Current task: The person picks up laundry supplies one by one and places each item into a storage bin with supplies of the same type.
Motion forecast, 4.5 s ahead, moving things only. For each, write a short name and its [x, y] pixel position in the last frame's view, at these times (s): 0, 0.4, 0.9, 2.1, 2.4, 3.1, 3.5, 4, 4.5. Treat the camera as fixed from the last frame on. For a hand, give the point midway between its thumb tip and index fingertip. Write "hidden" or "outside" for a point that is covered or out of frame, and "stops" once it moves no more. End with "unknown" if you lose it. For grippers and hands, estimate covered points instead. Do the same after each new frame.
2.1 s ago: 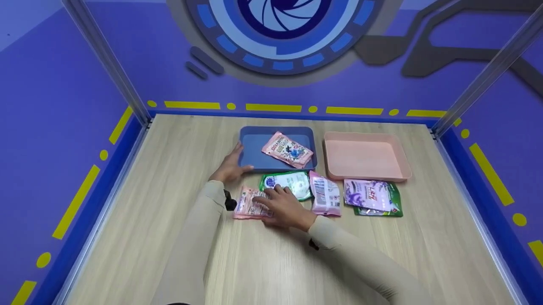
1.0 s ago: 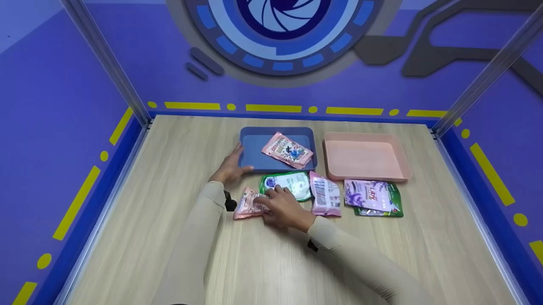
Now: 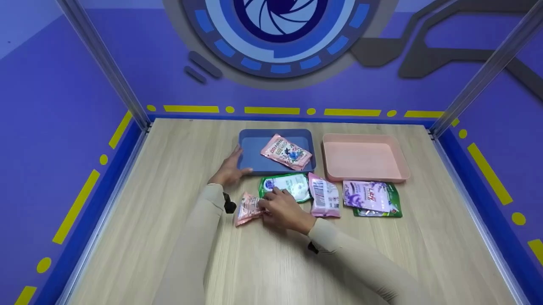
small peach-pink laundry sachet: [251, 208] [252, 208] [254, 208] [258, 205] [259, 204] [263, 202] [264, 200] [268, 198] [271, 195]
right hand: [264, 215] [265, 215] [267, 214] [271, 212] [271, 211] [276, 210] [278, 209] [281, 206] [284, 205]

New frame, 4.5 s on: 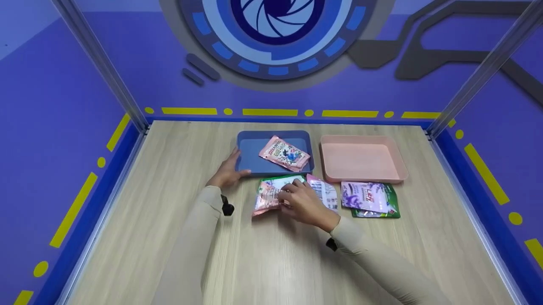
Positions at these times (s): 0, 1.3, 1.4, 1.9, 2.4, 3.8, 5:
small peach-pink laundry sachet: [270, 197] [279, 188] [280, 187] [281, 183] [282, 182] [282, 178] [279, 168]
right hand: [282, 206] [293, 198] [293, 198] [296, 193] [297, 192] [297, 188] [293, 176]

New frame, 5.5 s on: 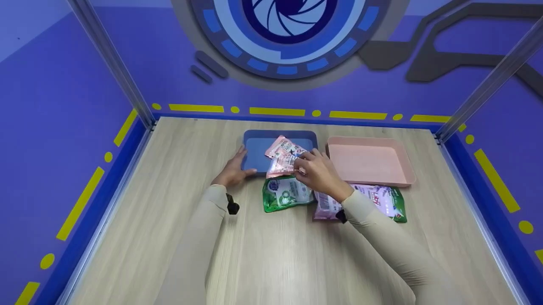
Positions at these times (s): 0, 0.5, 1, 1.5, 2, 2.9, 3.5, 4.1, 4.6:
small peach-pink laundry sachet: [284, 164] [284, 161] [284, 157] [283, 154] [282, 151] [278, 150] [276, 149] [272, 150] [270, 153]
right hand: [299, 174] [298, 171] [297, 167] [295, 164] [292, 163] [287, 159] [282, 159] [279, 158] [277, 158]

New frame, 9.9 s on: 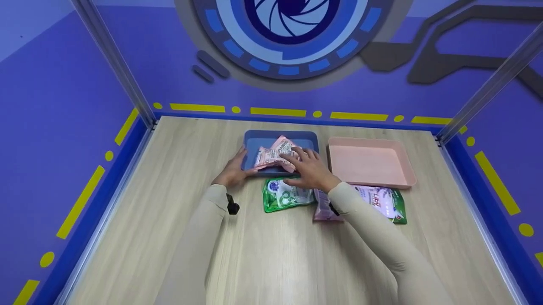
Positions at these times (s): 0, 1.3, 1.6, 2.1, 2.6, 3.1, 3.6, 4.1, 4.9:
right hand: [285, 171] [294, 177] [296, 178] [298, 180] [301, 183] [303, 187] [305, 190] [307, 193] [309, 197]

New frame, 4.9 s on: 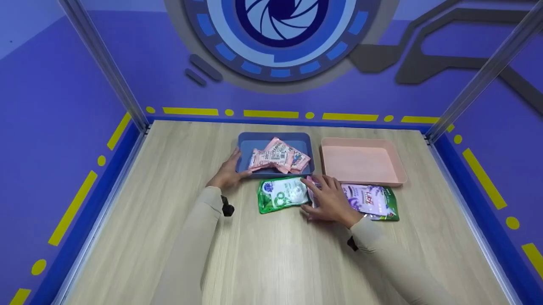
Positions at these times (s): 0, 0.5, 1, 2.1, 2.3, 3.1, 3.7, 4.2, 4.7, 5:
right hand: [304, 196] [307, 197] [308, 197] [308, 198] [308, 199] [312, 199] [314, 199] stops

